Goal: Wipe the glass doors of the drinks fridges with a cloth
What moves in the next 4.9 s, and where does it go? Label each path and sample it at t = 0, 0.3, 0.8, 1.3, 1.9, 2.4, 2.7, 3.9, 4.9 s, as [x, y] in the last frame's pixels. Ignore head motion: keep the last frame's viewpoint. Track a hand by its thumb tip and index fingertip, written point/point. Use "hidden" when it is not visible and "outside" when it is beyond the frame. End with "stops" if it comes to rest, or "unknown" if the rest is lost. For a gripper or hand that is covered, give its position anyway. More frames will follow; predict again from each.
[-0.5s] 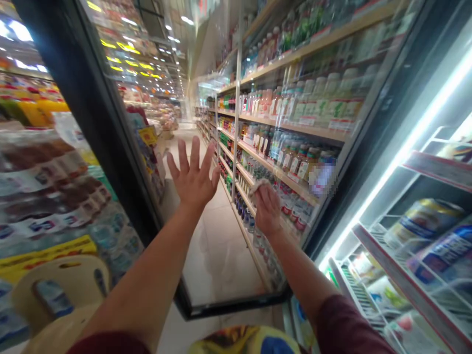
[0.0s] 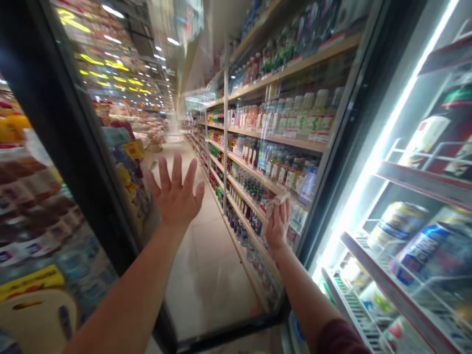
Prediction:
small off-white cloth: [279, 202] [309, 178] [313, 175] [246, 162] [202, 143] [183, 185] [177, 198] [258, 200] [311, 198]
black-framed glass fridge door: [220, 159] [219, 162] [222, 163] [229, 162] [237, 161] [235, 160] [235, 160] [224, 157] [224, 161]
left hand: [204, 184]/[195, 161] [203, 185]/[195, 162] [203, 184]/[195, 162] [202, 184]/[195, 162] [204, 184]/[197, 164] [170, 210]/[165, 183] [163, 223]/[160, 198] [178, 224]/[169, 207] [179, 225]/[169, 207]
right hand: [274, 212]/[277, 197] [299, 195]/[305, 180] [304, 189]/[311, 173] [245, 181]/[245, 160] [209, 168]/[198, 146] [200, 200]/[181, 187] [189, 222]/[174, 207] [256, 218]/[256, 202] [297, 210]/[309, 198]

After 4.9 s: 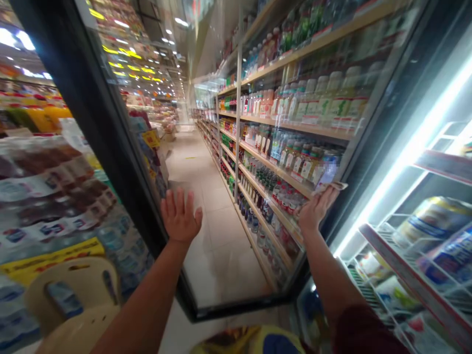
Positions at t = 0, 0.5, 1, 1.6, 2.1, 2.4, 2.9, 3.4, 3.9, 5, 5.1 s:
small off-white cloth: [331, 188] [315, 184] [264, 188] [238, 198] [234, 202] [249, 182] [297, 180] [329, 180] [285, 178] [246, 123] [264, 125]
right hand: [315, 200]/[329, 188] [304, 199]/[315, 184] [262, 210]/[259, 194] [243, 218]/[233, 205] [242, 218]/[230, 207] [254, 205]/[245, 190] [288, 200]/[290, 185] [315, 195]/[323, 182] [275, 200]/[278, 183] [250, 160]/[240, 134] [260, 163]/[257, 137]

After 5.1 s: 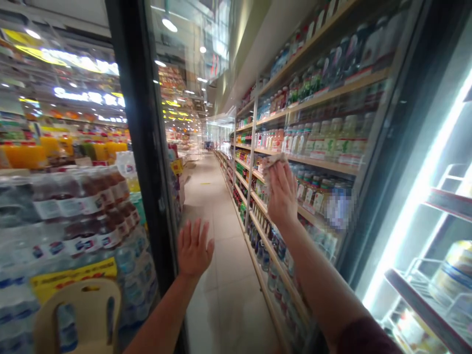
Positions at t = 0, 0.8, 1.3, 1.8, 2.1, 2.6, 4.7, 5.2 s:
small off-white cloth: [274, 163] [354, 177] [254, 152] [193, 148] [157, 201] [207, 234] hidden [253, 251]
black-framed glass fridge door: [261, 179] [259, 181] [264, 184] [268, 183] [266, 183] [255, 178] [248, 179] [249, 175]
left hand: [211, 237]/[207, 224] [211, 238]/[206, 225] [211, 241]/[206, 227] [211, 242]/[206, 226] [208, 245]/[204, 232] [198, 260]/[192, 240] [211, 255]/[207, 237] [212, 251]/[208, 235]
right hand: [271, 194]/[267, 174] [339, 191]/[347, 174] [254, 181]/[245, 158] [211, 178]/[193, 161] [185, 208]/[165, 199] [221, 255]/[204, 243] unknown

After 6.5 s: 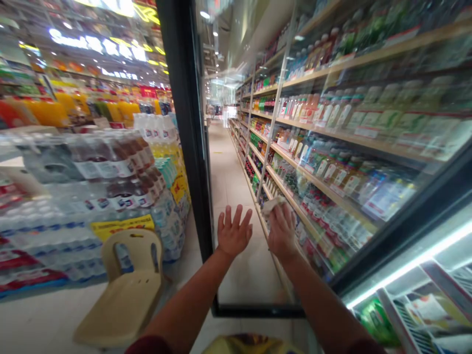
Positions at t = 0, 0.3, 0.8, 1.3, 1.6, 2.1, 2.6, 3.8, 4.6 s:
small off-white cloth: [273, 206] [285, 187] [332, 187] [363, 199] [352, 194] [271, 175] [238, 212] [296, 217] [353, 211]
black-framed glass fridge door: [304, 151] [303, 150] [301, 149] [298, 150] [306, 151] [314, 151] [311, 155] [289, 152] [282, 149]
left hand: [249, 223]/[251, 210] [249, 224]/[251, 211] [249, 224]/[251, 212] [248, 222]/[250, 211] [249, 223]/[251, 210] [250, 267]/[261, 256] [245, 260]/[250, 248] [247, 222]/[244, 209] [247, 220]/[244, 208]
right hand: [274, 225]/[265, 212] [280, 214]/[276, 197] [317, 208]/[325, 190] [349, 213]/[364, 199] [335, 206]/[348, 189] [270, 204]/[265, 184] [248, 233]/[235, 221] [289, 236]/[289, 219] [331, 220]/[355, 210]

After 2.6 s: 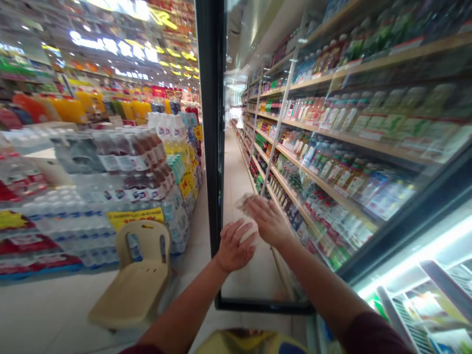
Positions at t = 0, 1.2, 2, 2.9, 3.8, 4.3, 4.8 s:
small off-white cloth: [246, 204] [299, 211] [354, 208] hidden [261, 184] [278, 168] [326, 168]
black-framed glass fridge door: [316, 153] [295, 151] [288, 148] [294, 148] [307, 150] [312, 150] [313, 152]
left hand: [252, 245]/[257, 235] [254, 213]/[252, 200] stops
right hand: [254, 224]/[243, 211] [292, 228]/[293, 212] [333, 216]/[355, 207] unknown

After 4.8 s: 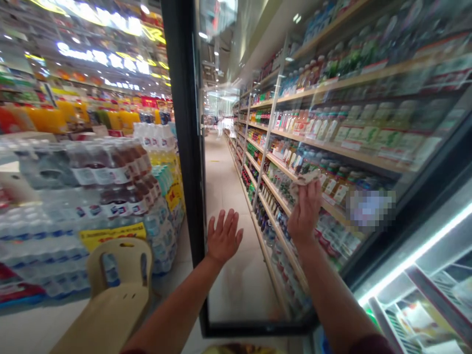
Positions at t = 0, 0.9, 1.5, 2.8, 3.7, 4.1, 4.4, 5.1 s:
small off-white cloth: [308, 180] [335, 196] [361, 217] [276, 205] [265, 201] [269, 224] [305, 213] [268, 221]
black-framed glass fridge door: [296, 163] [289, 162] [287, 161] [294, 162] [292, 161] [297, 166] [298, 164] [285, 164]
right hand: [294, 207]/[295, 188] [319, 218]/[326, 200] [348, 224]/[361, 213] [276, 228]/[267, 213] [270, 222]/[260, 207] [279, 236]/[268, 225] [295, 232]/[297, 218] [277, 236]/[264, 224]

